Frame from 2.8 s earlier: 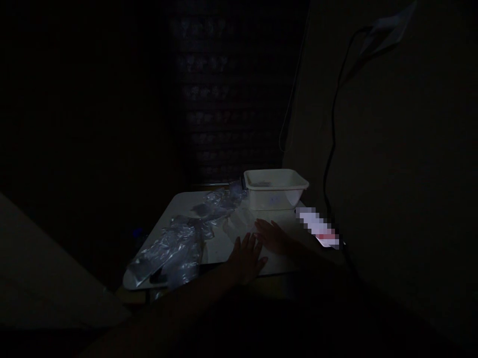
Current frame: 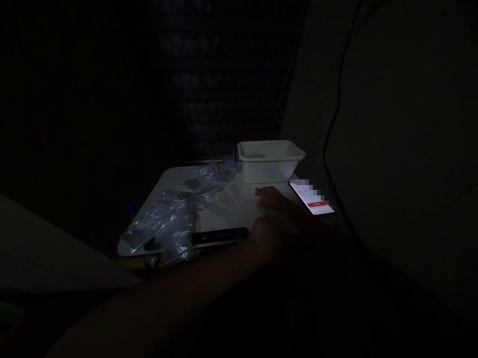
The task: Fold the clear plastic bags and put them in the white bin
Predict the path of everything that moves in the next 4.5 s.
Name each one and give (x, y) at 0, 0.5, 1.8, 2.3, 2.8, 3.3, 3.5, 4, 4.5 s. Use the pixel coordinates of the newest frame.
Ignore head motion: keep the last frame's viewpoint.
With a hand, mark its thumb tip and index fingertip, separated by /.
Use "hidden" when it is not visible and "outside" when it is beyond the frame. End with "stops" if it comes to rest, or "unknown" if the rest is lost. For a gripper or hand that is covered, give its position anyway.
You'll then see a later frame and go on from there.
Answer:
left hand: (288, 241)/(280, 237) (256, 216)/(256, 205) (217, 200)/(214, 200) (223, 202)/(216, 204) unknown
right hand: (255, 192)/(255, 201) (262, 199)/(260, 203) (251, 203)/(247, 195) (255, 204)/(252, 198) (245, 215)/(235, 211) (246, 215)/(234, 210) (247, 213)/(237, 211) (258, 197)/(252, 194) (249, 203)/(245, 194)

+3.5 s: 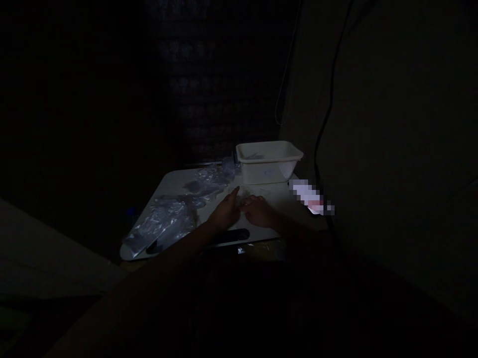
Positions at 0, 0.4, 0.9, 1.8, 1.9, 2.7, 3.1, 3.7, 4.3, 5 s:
clear plastic bag: (248, 211) (249, 210) (250, 211) (255, 203) (255, 191) (251, 197) (250, 201) stops
left hand: (238, 211)/(238, 188) (241, 215)/(238, 193) (248, 231)/(250, 208) (243, 197)/(246, 204) (238, 186)/(242, 190) (233, 205)/(232, 206) (236, 208)/(236, 208) (234, 209)/(234, 207) (235, 209)/(235, 214) (251, 210)/(249, 200)
right hand: (247, 215)/(237, 212) (258, 198)/(251, 195) (249, 204)/(245, 196) (274, 193)/(267, 192) (277, 196)/(269, 192) (267, 198)/(268, 203) (269, 200)/(268, 203) (270, 202)/(267, 197) (271, 206)/(266, 200) (252, 205)/(246, 196)

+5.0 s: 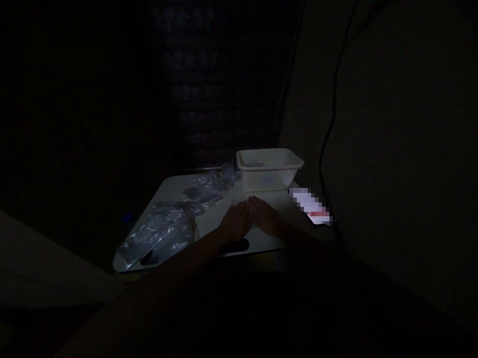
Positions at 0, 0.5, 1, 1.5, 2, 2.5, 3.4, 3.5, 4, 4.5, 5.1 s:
left hand: (251, 219)/(249, 208) (249, 222)/(244, 208) (251, 222)/(249, 209) (257, 234)/(259, 220) (260, 235)/(261, 219) (268, 233)/(267, 236) (272, 229)/(272, 230) (274, 223)/(271, 226) (228, 195)/(232, 195) (236, 208)/(238, 208) (234, 208)/(239, 201)
right hand: (252, 213)/(247, 204) (251, 215)/(250, 205) (271, 205)/(267, 202) unknown

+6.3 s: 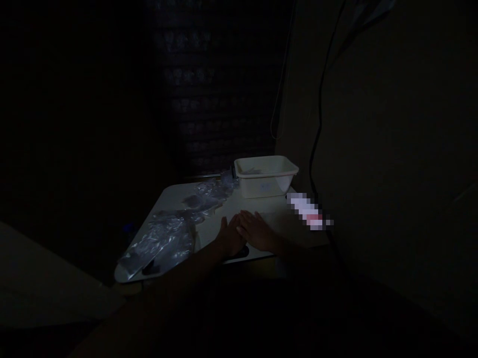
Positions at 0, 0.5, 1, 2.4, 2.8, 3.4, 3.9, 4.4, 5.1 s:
clear plastic bag: (252, 222) (254, 223) (256, 222) (245, 206) (245, 213) (245, 221) (244, 225) (245, 218) (243, 216)
left hand: (249, 235)/(249, 219) (250, 233)/(246, 220) (250, 225)/(249, 229) (240, 209)/(238, 212) (235, 213)/(240, 208) (246, 229)/(244, 215) (249, 235)/(246, 219) (240, 218)/(241, 213) (236, 215)/(233, 216)
right hand: (239, 229)/(237, 217) (266, 228)/(259, 221) unknown

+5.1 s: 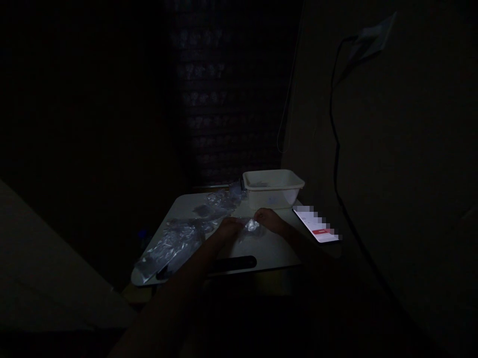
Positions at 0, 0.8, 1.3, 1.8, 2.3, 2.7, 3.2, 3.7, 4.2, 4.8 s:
clear plastic bag: (251, 227) (257, 174) (258, 182) stops
clear plastic bag: (219, 204) (219, 204) (219, 204) (219, 204) (219, 204) (219, 204) (222, 201) (221, 203) (230, 203) (242, 204)
left hand: (245, 225)/(242, 226) (246, 169)/(245, 165) (251, 183)/(252, 183) (248, 190)/(250, 188) (246, 179)/(245, 179) (235, 179)/(234, 180) (221, 212)/(221, 212) (220, 219)/(220, 222) (230, 201)/(231, 202) (230, 205)/(227, 189)
right hand: (255, 220)/(254, 220) (263, 173)/(263, 168) (263, 185)/(263, 182) (264, 190)/(261, 187) (265, 186)/(266, 185) (260, 180)/(258, 180) (254, 220)/(250, 220) (253, 224)/(249, 225) (242, 213)/(239, 210) (255, 206)/(256, 213)

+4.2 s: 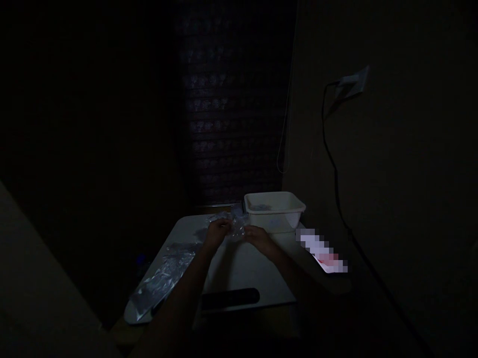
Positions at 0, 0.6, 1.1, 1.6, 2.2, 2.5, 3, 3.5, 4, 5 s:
clear plastic bag: (232, 228) (244, 229) (249, 242) (252, 236) (253, 237) (254, 240) (254, 235) (253, 234) (253, 232) (261, 227)
left hand: (232, 225)/(233, 226) (232, 229)/(229, 212) (240, 228)/(243, 230) (238, 228)/(240, 231) (246, 221)/(247, 225) (238, 231)/(237, 235) (234, 230)/(238, 232) (229, 232)/(232, 232) (230, 229)/(230, 230) (235, 220)/(232, 219)
right hand: (244, 238)/(241, 235) (257, 230)/(259, 238) (256, 237)/(255, 219) (264, 217)/(260, 218) (261, 226)/(259, 222) (266, 224)/(264, 224) (271, 219)/(270, 219) (275, 219)/(275, 221) (276, 217)/(275, 220) (284, 217)/(282, 216)

